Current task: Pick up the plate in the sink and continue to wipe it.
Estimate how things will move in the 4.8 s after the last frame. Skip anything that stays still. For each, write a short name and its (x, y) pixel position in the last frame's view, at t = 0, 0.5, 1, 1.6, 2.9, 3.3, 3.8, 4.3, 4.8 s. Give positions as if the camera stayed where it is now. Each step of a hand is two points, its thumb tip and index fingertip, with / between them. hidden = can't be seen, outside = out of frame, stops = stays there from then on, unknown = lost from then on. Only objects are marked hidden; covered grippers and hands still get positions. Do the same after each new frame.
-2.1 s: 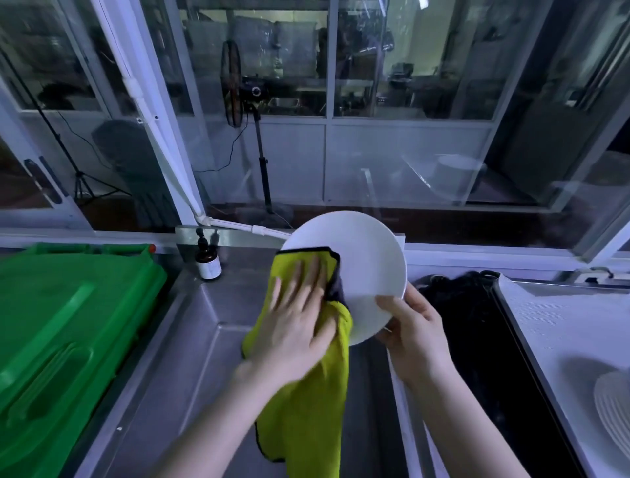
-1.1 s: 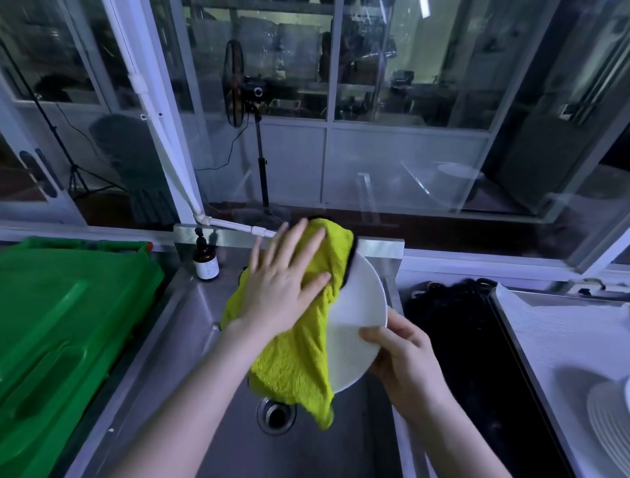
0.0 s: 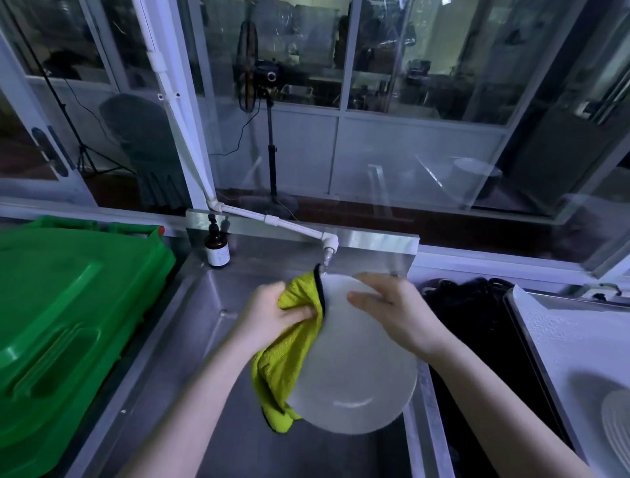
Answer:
round white plate: (346, 353) (325, 295) (355, 321) (352, 309) (365, 321) (342, 295) (337, 282) (359, 334) (329, 301)
yellow-green cloth with black trim: (285, 347) (305, 379) (275, 334) (302, 361) (298, 358) (297, 348) (299, 362) (289, 333) (298, 373)
left hand: (312, 310)/(304, 304) (276, 295)/(283, 307) (306, 281)/(303, 296) (299, 285)/(300, 308) (311, 274)/(307, 289) (287, 271)/(287, 282) (283, 285)/(289, 301) (326, 287)/(312, 294) (276, 291)/(281, 300)
right hand: (350, 293)/(351, 296) (370, 290)/(370, 282) (381, 259)/(406, 291) (394, 253)/(413, 292) (384, 252)/(418, 286) (392, 257)/(386, 257) (395, 257)/(379, 279) (358, 274)/(365, 287) (378, 273)/(373, 285)

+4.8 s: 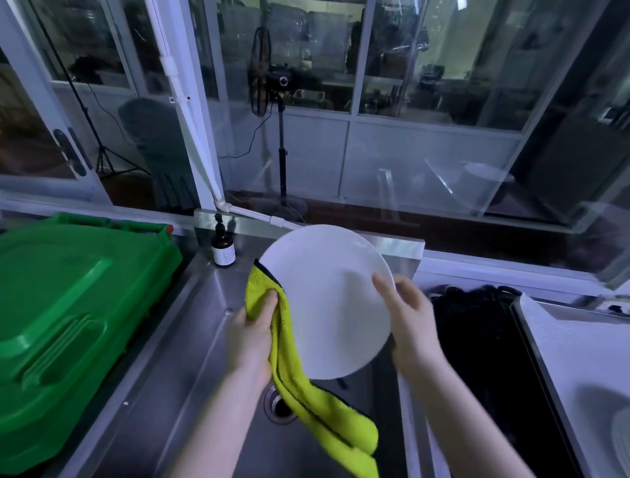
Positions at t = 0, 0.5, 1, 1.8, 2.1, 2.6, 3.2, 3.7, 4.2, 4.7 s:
round white plate: (326, 302) (350, 345) (346, 348) (303, 292) (326, 300) (332, 312) (332, 313) (344, 299) (349, 284) (347, 278)
yellow-green cloth with black trim: (293, 373) (274, 369) (283, 355) (278, 360) (265, 342) (287, 318) (306, 326) (307, 327) (312, 337) (304, 334)
left hand: (274, 290)/(280, 299) (305, 297)/(303, 314) (302, 304)/(296, 320) (252, 288)/(260, 303) (266, 276)/(273, 285) (321, 273)/(310, 234) (349, 285)/(345, 244) (339, 306)/(336, 264) (314, 303)/(301, 269) (320, 297)/(309, 264)
right hand: (374, 275)/(370, 286) (370, 275)/(390, 305) (359, 281)/(359, 290) (338, 356)/(343, 297) (342, 348)/(310, 330) (339, 301)/(326, 296) (361, 296)/(343, 289) (384, 289)/(363, 279) (395, 278)/(375, 265) (391, 273)/(371, 264)

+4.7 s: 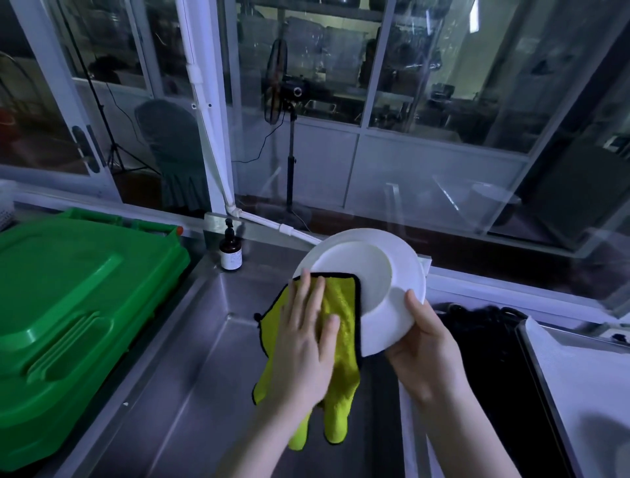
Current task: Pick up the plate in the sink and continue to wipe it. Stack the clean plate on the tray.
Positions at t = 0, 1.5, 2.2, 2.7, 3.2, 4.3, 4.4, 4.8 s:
round white plate: (359, 293) (347, 316) (372, 304) (360, 331) (362, 369) outside outside outside
yellow-green cloth with black trim: (317, 347) (301, 341) (320, 384) (317, 431) stops
left hand: (333, 311)/(323, 276) (355, 331)/(357, 285) (355, 379)/(333, 330) (308, 323)/(314, 320) (330, 351)/(329, 328) outside outside outside
right hand: (405, 291)/(383, 279) (384, 306)/(361, 298) (413, 307)/(402, 289) (374, 339)/(368, 326) (343, 414)/(349, 374) unknown

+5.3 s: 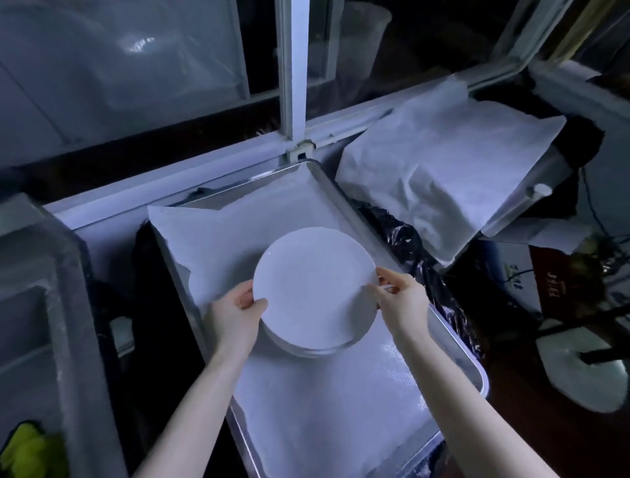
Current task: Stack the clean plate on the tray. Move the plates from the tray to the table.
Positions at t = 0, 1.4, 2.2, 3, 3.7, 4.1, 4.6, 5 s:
round white plate: (316, 288) (320, 292) (317, 284) outside hidden hidden hidden hidden
stack of white plates: (315, 304) (321, 301) (318, 293) outside hidden hidden hidden hidden
left hand: (262, 305)/(268, 280) (283, 286)/(272, 273) (278, 276)/(268, 253) outside unknown
right hand: (368, 290)/(367, 275) (347, 276)/(355, 267) (350, 274)/(359, 260) outside unknown

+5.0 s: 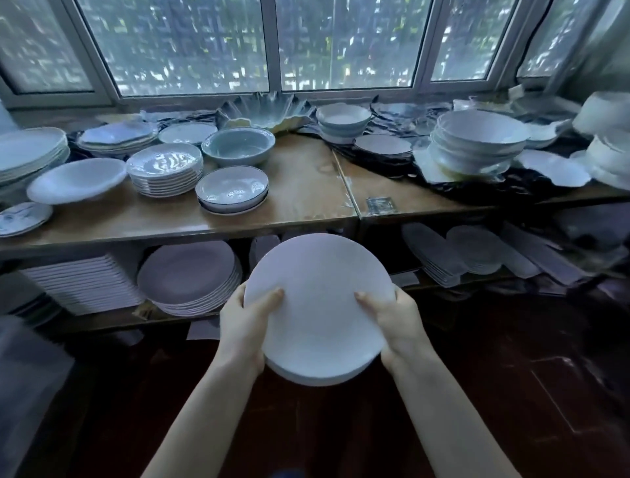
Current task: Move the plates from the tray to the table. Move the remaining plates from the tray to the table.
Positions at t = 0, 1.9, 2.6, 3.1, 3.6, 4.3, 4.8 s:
round white plate: (319, 305) (318, 179) (313, 174) stops
stack of white plates: (319, 314) (318, 184) stops
left hand: (282, 290)/(272, 277) (304, 172)/(294, 174) (302, 173)/(292, 169) (403, 171)/(410, 166) outside unknown
right hand: (353, 293)/(359, 284) (333, 175)/(333, 179) (341, 169)/(347, 171) (434, 199)/(449, 198) unknown

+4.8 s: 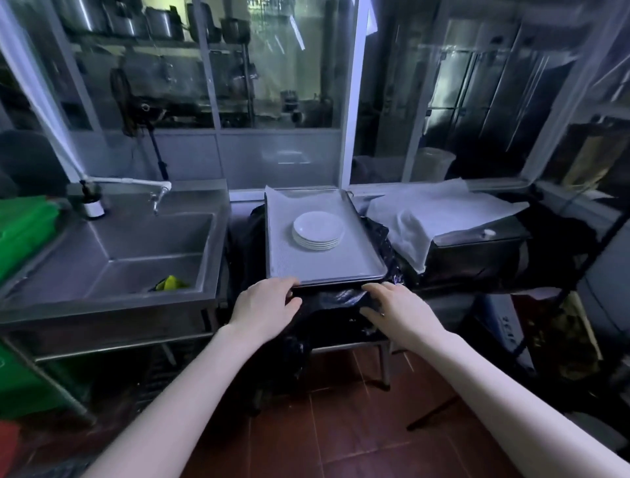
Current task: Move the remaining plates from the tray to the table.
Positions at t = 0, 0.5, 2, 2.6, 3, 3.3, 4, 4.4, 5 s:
stack of white plates: (318, 231) (318, 231) (321, 231) (389, 249) (553, 423) outside hidden hidden hidden
left hand: (299, 295)/(300, 280) (306, 229)/(306, 225) (311, 221)/(299, 224) (381, 237)/(373, 233) (542, 382)/(531, 386) outside unknown
right hand: (362, 308)/(362, 286) (341, 231)/(342, 222) (328, 222)/(339, 229) (406, 239)/(420, 252) (593, 432)/outside outside unknown

